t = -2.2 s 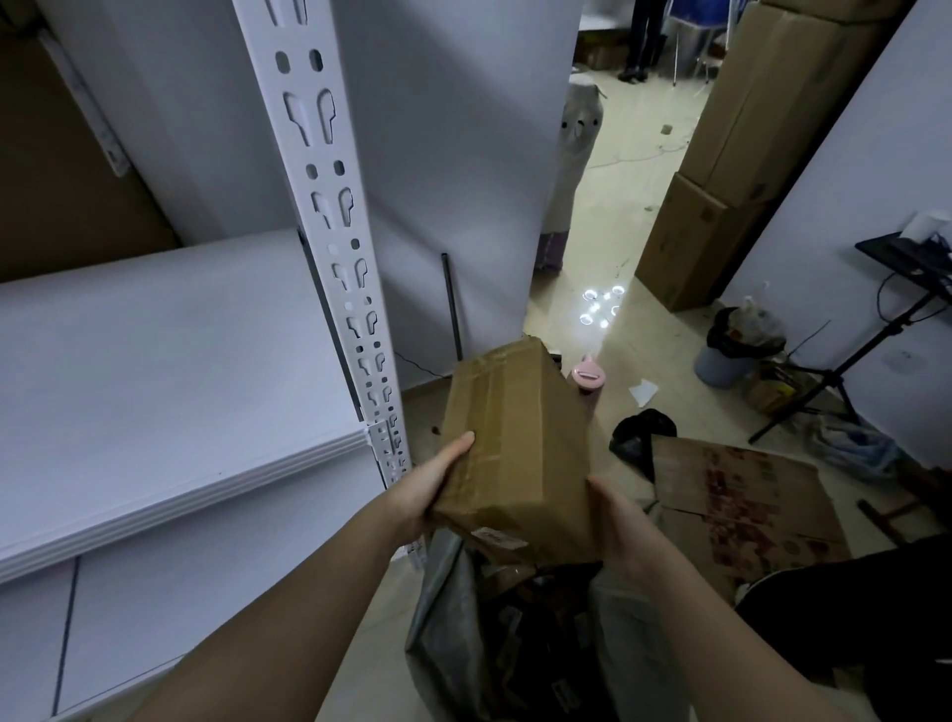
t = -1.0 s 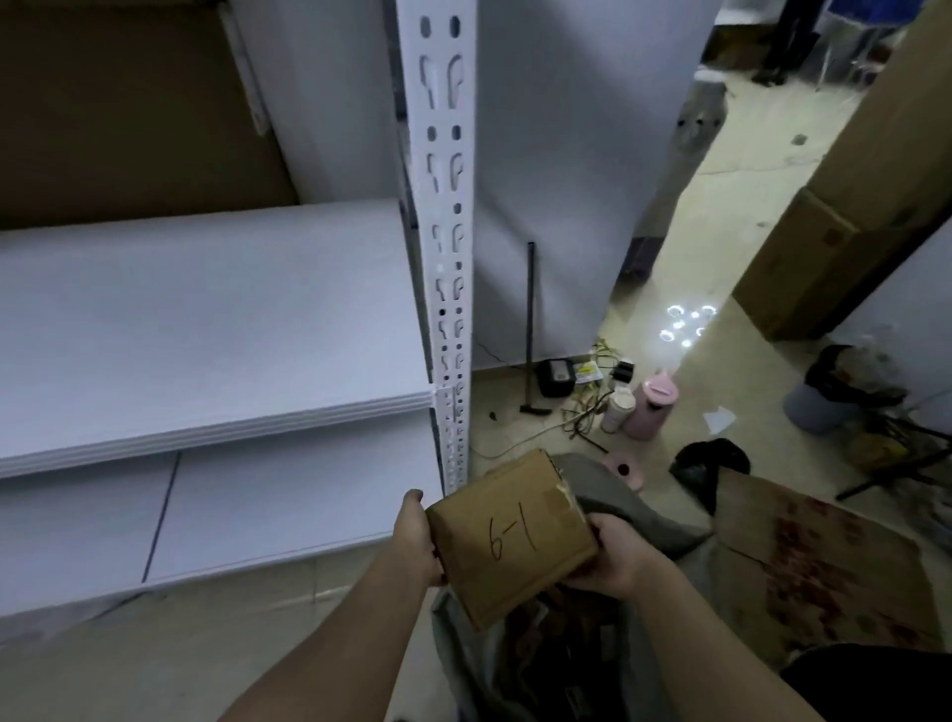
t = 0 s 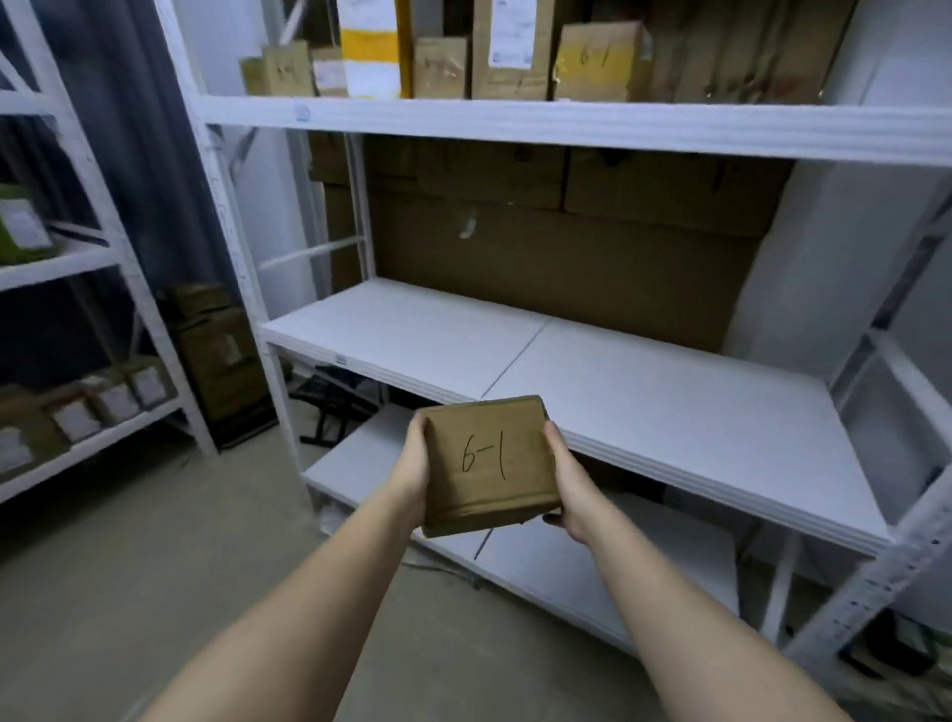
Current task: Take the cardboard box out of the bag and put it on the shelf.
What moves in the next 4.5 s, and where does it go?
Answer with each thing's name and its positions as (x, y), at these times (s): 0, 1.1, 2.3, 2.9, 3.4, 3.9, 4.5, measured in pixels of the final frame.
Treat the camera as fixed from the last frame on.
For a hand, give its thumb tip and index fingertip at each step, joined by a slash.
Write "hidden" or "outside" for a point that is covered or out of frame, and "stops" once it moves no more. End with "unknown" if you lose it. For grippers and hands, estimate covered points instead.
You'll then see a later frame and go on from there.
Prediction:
brown cardboard box marked 6-1: (488, 463) outside (726, 33) (707, 40) (704, 43) (701, 42) (691, 37)
left hand: (431, 413)/(467, 443) outside (665, 47)/(648, 34) (650, 61)/(636, 62) (643, 74)/(639, 63) (640, 71)/(634, 64) (788, 154)/(791, 145)
right hand: (549, 417)/(517, 448) outside (774, 8)/(805, 18) (735, 34)/(771, 39) (734, 61)/(772, 56) (727, 68)/(767, 59) (896, 122)/(864, 133)

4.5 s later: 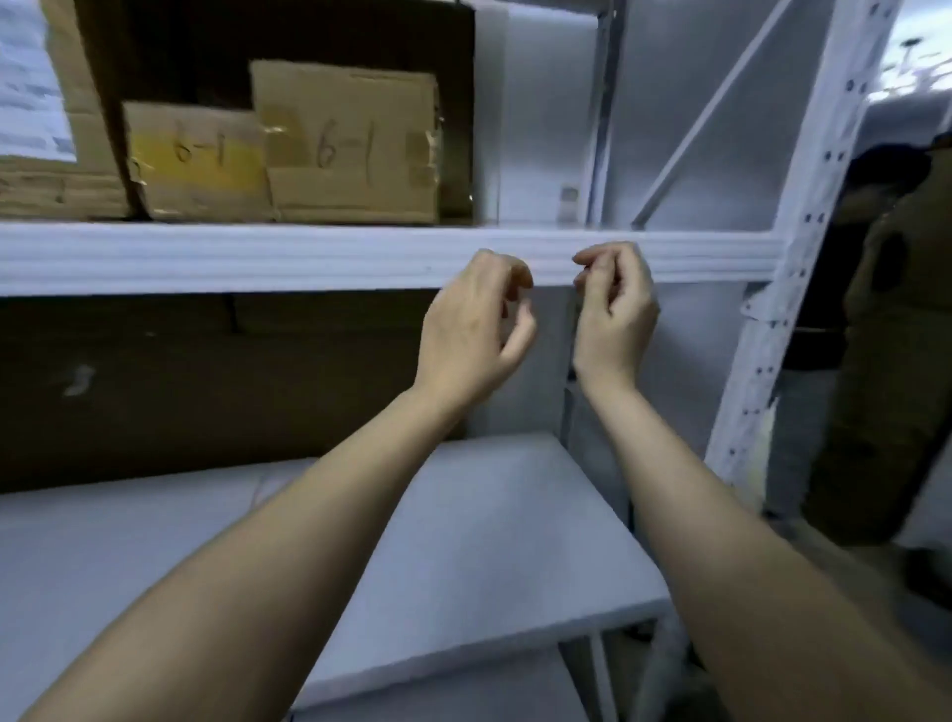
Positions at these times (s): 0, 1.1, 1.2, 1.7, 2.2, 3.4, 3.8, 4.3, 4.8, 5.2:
left hand: (522, 298)/(518, 284) outside outside outside outside/(709, 704) outside/(710, 715) outside outside outside outside
right hand: (608, 256)/(578, 265) outside outside outside (761, 690)/(761, 676) outside/(789, 704) outside outside outside outside

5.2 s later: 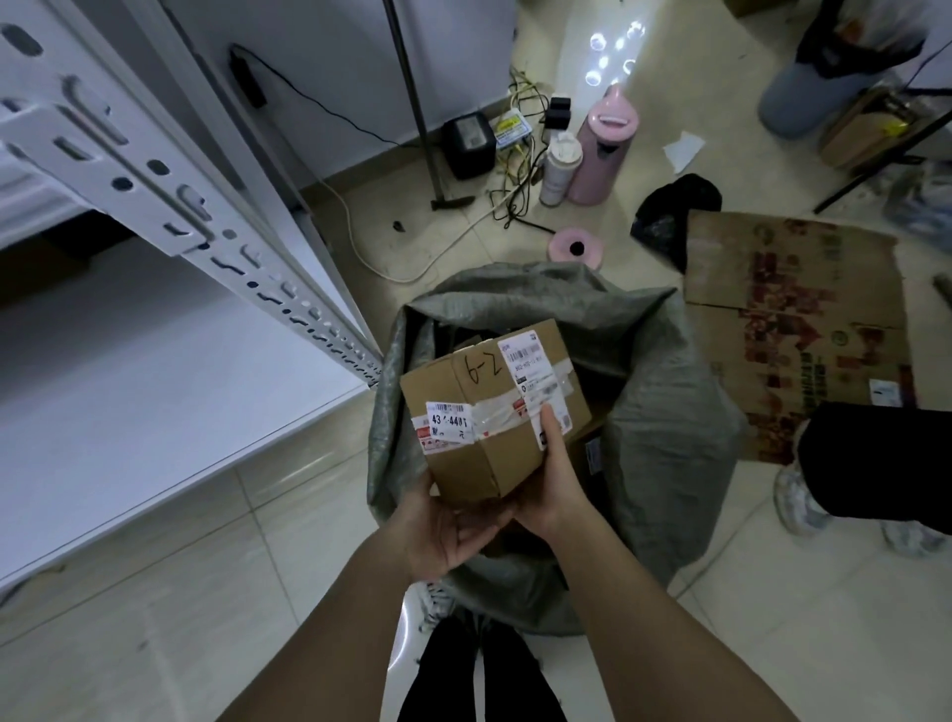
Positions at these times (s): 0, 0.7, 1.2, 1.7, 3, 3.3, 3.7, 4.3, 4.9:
small cardboard box with white and red tape, marked 6-2: (494, 409) (479, 429) (130, 589) hidden hidden hidden hidden hidden hidden
left hand: (446, 446)/(504, 492) (454, 484)/(386, 435) outside unknown
right hand: (545, 407)/(501, 415) (591, 411)/(578, 422) (122, 473)/(274, 440) unknown

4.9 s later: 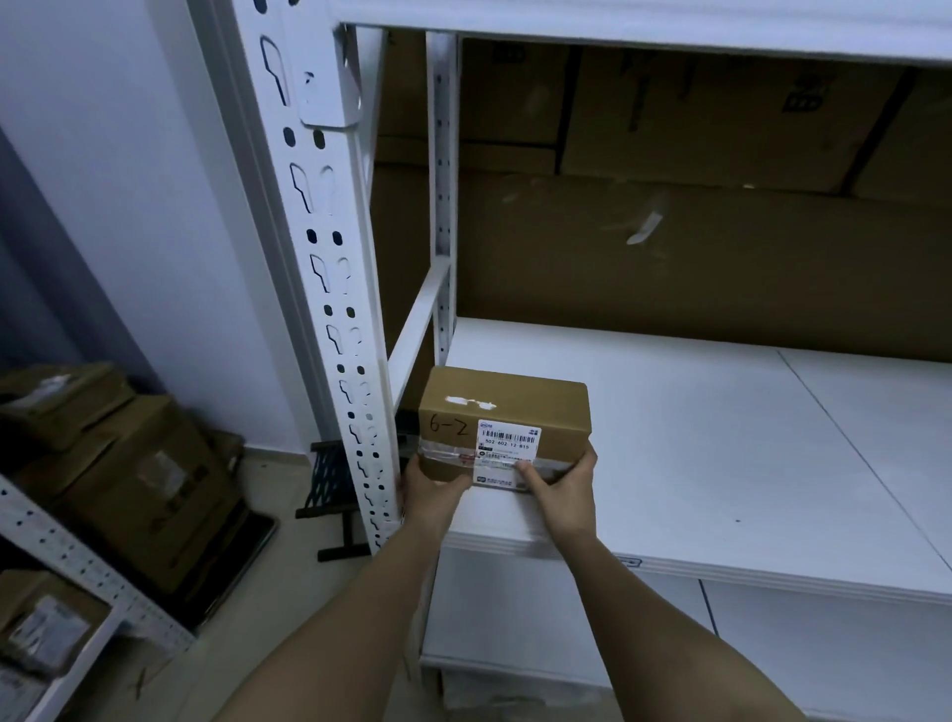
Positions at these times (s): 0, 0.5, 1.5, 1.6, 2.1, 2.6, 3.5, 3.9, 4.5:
small cardboard box with white and red tape, marked 6-2: (504, 427) (504, 412) (493, 404) (493, 404) (493, 404) (493, 404) hidden hidden hidden
left hand: (473, 476)/(437, 449) (464, 462)/(426, 431) (525, 509)/(524, 522) (557, 530)/(559, 546) (859, 719)/outside outside outside outside outside
right hand: (517, 462)/(567, 434) (515, 440)/(562, 414) (594, 525)/(584, 533) (627, 548)/(617, 559) outside outside outside outside outside

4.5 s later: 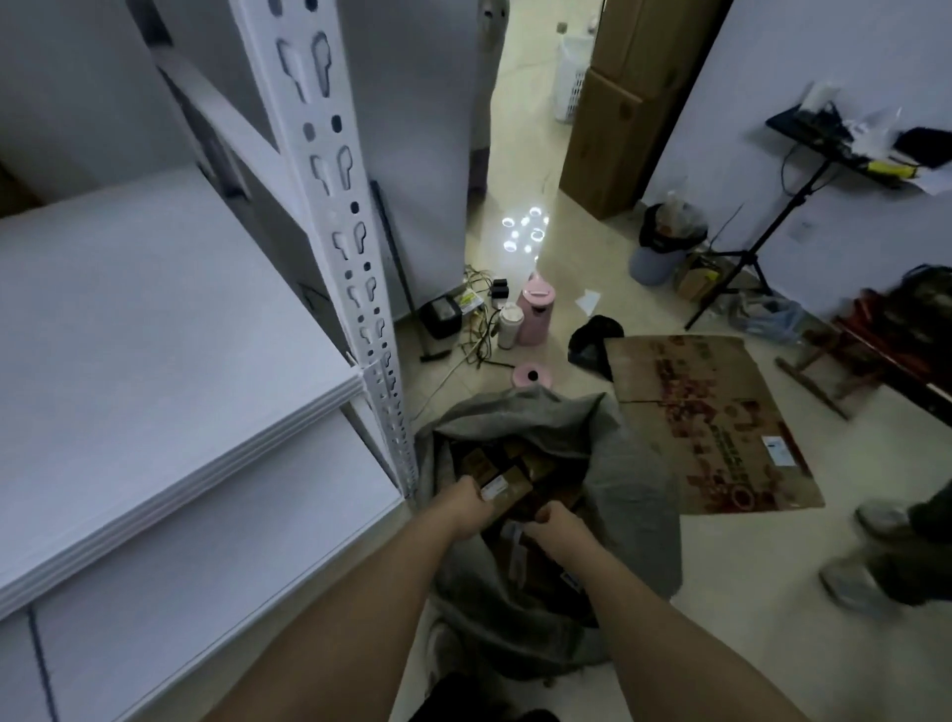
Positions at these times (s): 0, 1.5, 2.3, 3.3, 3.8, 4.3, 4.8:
larger cardboard box with clear tape, marked 6-2: hidden (571, 495) (522, 513) (524, 527) (507, 540) (329, 679) outside
left hand: (497, 502)/(477, 496) (573, 519)/(544, 486) (509, 504)/(489, 514) (484, 471)/(508, 510) (452, 485)/(481, 522) (176, 711)/outside unknown
right hand: (527, 520)/(538, 514) (587, 497)/(591, 499) (551, 503)/(570, 513) (572, 469)/(548, 506) (561, 471)/(540, 514) (360, 546)/(388, 554) outside

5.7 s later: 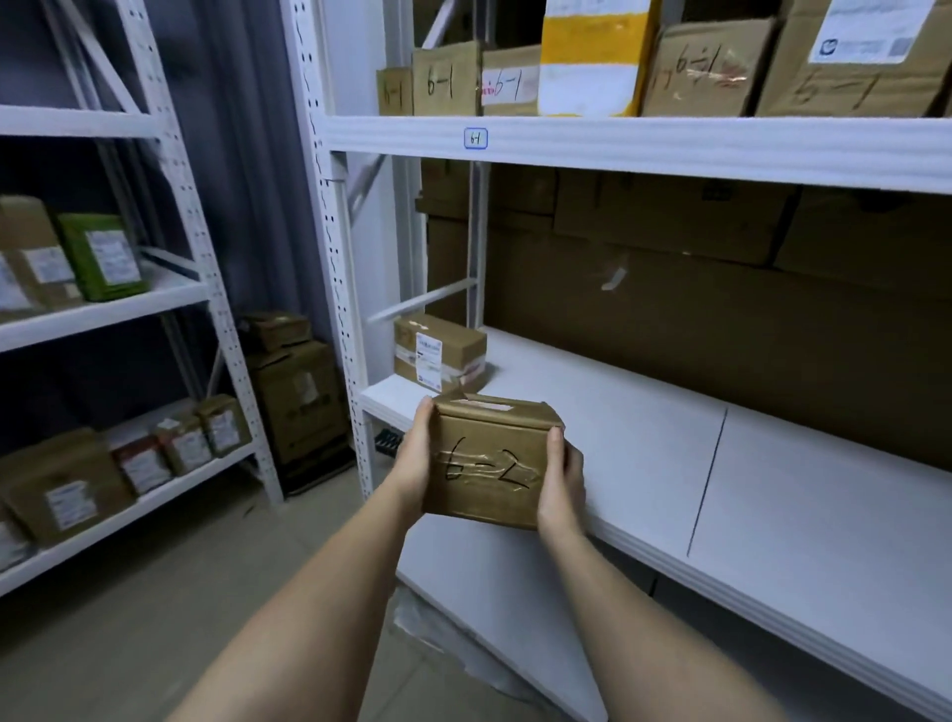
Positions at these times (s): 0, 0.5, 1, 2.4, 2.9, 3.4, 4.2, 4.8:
larger cardboard box with clear tape, marked 6-2: (492, 460) (486, 413) (478, 397) (509, 366) (508, 365) (507, 367) (507, 367) hidden
left hand: (436, 398)/(462, 429) (445, 375)/(465, 394) (436, 376)/(452, 393) (471, 345)/(463, 388) (460, 343)/(462, 385) (457, 382)/(451, 395) (649, 560)/(642, 561) outside
right hand: (557, 431)/(550, 439) (539, 392)/(534, 406) (488, 387)/(518, 405) (530, 368)/(547, 386) (528, 365)/(543, 385) (546, 396)/(547, 413) (751, 649)/(737, 654) outside

